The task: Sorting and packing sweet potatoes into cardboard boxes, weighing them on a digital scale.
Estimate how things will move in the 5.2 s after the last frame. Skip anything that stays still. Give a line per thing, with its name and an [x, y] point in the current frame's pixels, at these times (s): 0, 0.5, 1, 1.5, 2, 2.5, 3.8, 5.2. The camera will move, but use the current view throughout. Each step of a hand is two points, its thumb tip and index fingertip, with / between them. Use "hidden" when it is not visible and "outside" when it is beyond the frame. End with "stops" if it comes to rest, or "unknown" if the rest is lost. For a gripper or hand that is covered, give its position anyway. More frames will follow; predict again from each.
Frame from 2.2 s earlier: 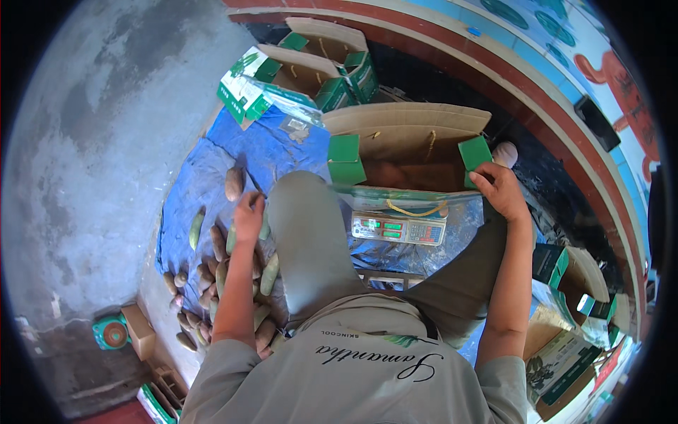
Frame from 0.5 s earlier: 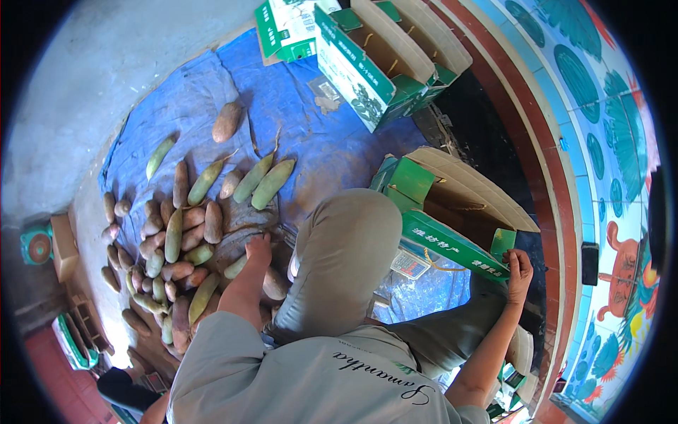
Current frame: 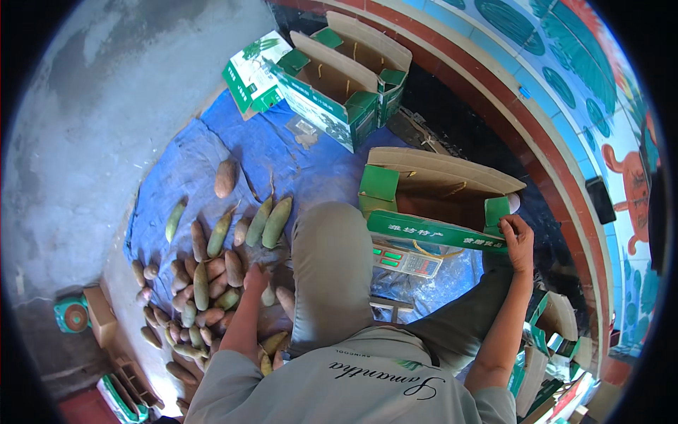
long green radish: [267, 294] [239, 173] [419, 188] [441, 211] stops
large brown sweet potato: [286, 302] [286, 302] [286, 302] [286, 302] [286, 302] [293, 314] [250, 223] [433, 206]
left hand: [270, 272]/[261, 267] [211, 183]/[208, 177] [412, 166]/[402, 157] [325, 165]/[314, 142] [296, 287]/[288, 275] [296, 297]/[293, 284] [240, 233]/[229, 226] [287, 186]/[286, 173]
right hand: [507, 221]/[506, 222] [494, 230]/[495, 227] [493, 234]/[494, 230] [498, 228]/[498, 226] [504, 222]/[504, 222] [507, 221]/[506, 219] [494, 229]/[495, 226] [496, 230]/[497, 226]

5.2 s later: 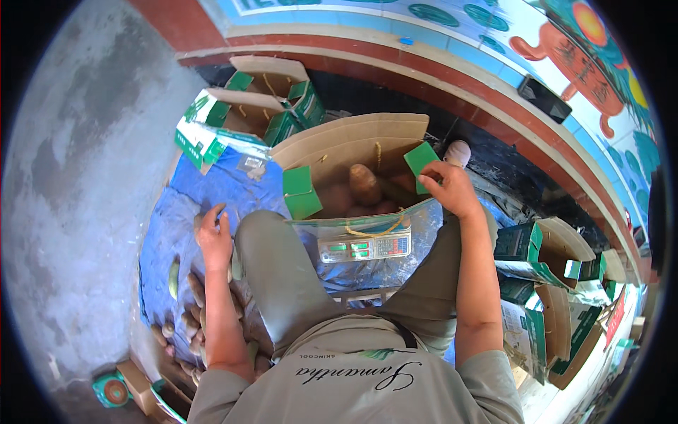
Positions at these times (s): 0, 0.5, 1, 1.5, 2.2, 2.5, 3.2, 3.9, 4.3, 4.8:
large brown sweet potato: [363, 183] [363, 183] [363, 183] [363, 183] [359, 187] [359, 190] [374, 197] stops
left hand: [227, 215]/[225, 206] [261, 283]/[256, 280] [231, 240]/[227, 231] [353, 174]/[352, 155] [349, 195]/[347, 175] [352, 192]/[342, 177] [326, 163]/[325, 151] [281, 302]/[280, 301] [295, 304]/[290, 299] [270, 277]/[254, 273]
right hand: [425, 181]/[428, 177] [432, 178]/[433, 174] [427, 180]/[429, 176] [417, 187]/[422, 185] [412, 191]/[418, 190] [414, 191]/[420, 189] [423, 183]/[429, 183] [444, 162]/[445, 162] [450, 154]/[452, 157] [457, 149]/[460, 153]

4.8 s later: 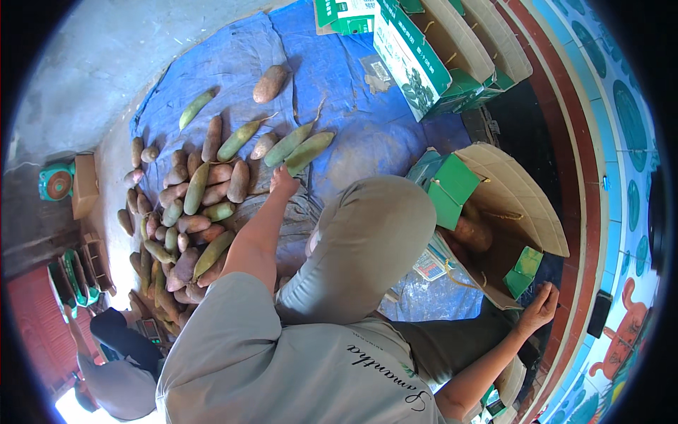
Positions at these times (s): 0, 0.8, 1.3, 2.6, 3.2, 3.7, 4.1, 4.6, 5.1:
thick green radish: [308, 152] [328, 163] [310, 140] [450, 240] stops
left hand: [299, 182]/[285, 164] [327, 188]/[313, 178] [315, 154]/[313, 156] [453, 174]/[459, 160] [383, 97]/[387, 90] [478, 133]/[478, 112] [482, 138]/[478, 116] [484, 145]/[481, 124] [483, 146]/[478, 124]
right hand: [551, 285]/[547, 285] [547, 284]/[543, 286] [540, 277]/[539, 280] [538, 270]/[537, 271] [541, 270]/[540, 269] [543, 280]/[541, 282] [544, 289]/[544, 290] stops

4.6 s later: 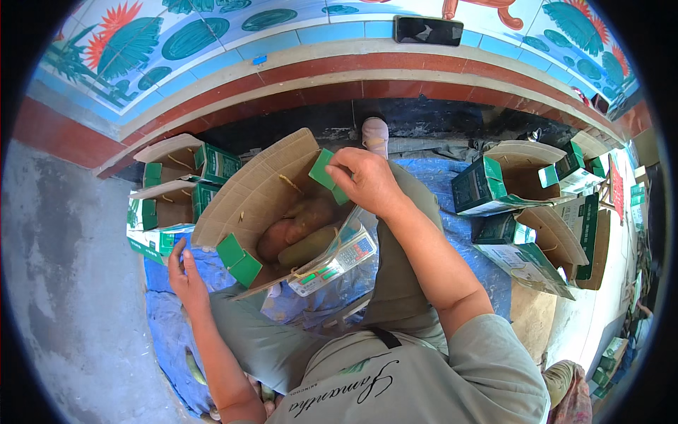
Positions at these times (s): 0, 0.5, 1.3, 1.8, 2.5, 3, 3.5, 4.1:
left hand: [187, 251]/[184, 241] [187, 253]/[184, 244] [187, 255]/[184, 246] [188, 254]/[185, 245] [185, 254]/[183, 245] [188, 255]/[185, 245] [177, 258]/[177, 247] [147, 300]/[147, 291]
right hand: [334, 170]/[339, 167] [334, 169]/[339, 168] [334, 168]/[339, 165] [338, 166]/[343, 164] [339, 162]/[343, 161] [338, 161]/[343, 161] [340, 159]/[345, 158] [351, 151]/[354, 151]

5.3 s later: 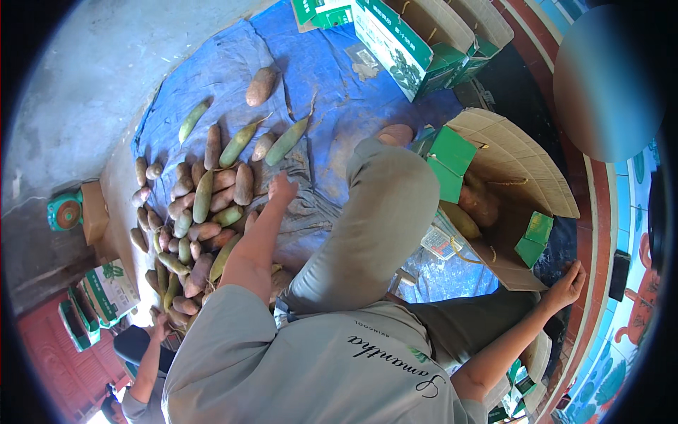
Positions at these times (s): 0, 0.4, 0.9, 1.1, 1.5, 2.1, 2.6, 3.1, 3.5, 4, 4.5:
green radish with a long root: [286, 141] [294, 131] [303, 137] [305, 146] [304, 156] [430, 94] [493, 193] [475, 174] stops
left hand: [298, 184]/[286, 172] [296, 156]/[282, 138] [294, 160]/[283, 146] [300, 172]/[288, 154] [292, 176]/[284, 169] [385, 126]/[389, 78] [473, 197]/[491, 167] [486, 177]/[499, 158] [486, 138]/[484, 125] [489, 118]/[481, 119] [487, 126]/[486, 112]
right hand: [579, 264]/[574, 262] [583, 271]/[578, 268] [580, 269]/[573, 267] [578, 269]/[572, 268] [573, 257]/[567, 257] [567, 248]/[563, 250] stops

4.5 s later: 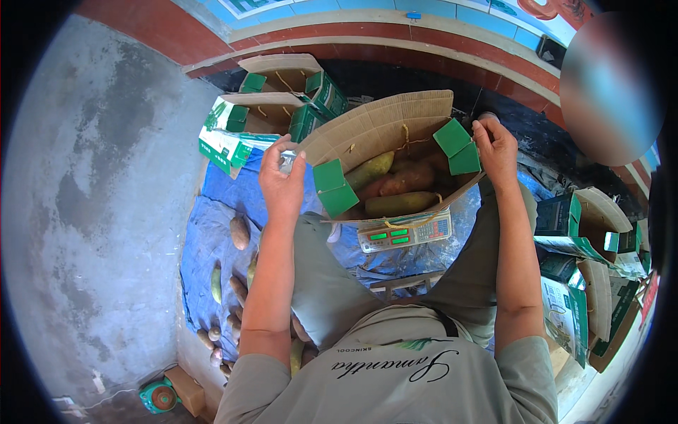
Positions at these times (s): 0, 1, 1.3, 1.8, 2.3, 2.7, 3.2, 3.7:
left hand: [306, 155]/[298, 149] [290, 149]/[290, 148] [241, 163]/[244, 159] [280, 250]/[277, 251] [317, 303]/[313, 304] [316, 323]/[300, 317] [320, 327]/[303, 322] [317, 318]/[309, 320]
right hand: [478, 124]/[479, 129] [480, 124]/[482, 129] [482, 123]/[483, 129] [488, 123]/[487, 126] [498, 119]/[497, 124] [501, 115]/[501, 120] stops

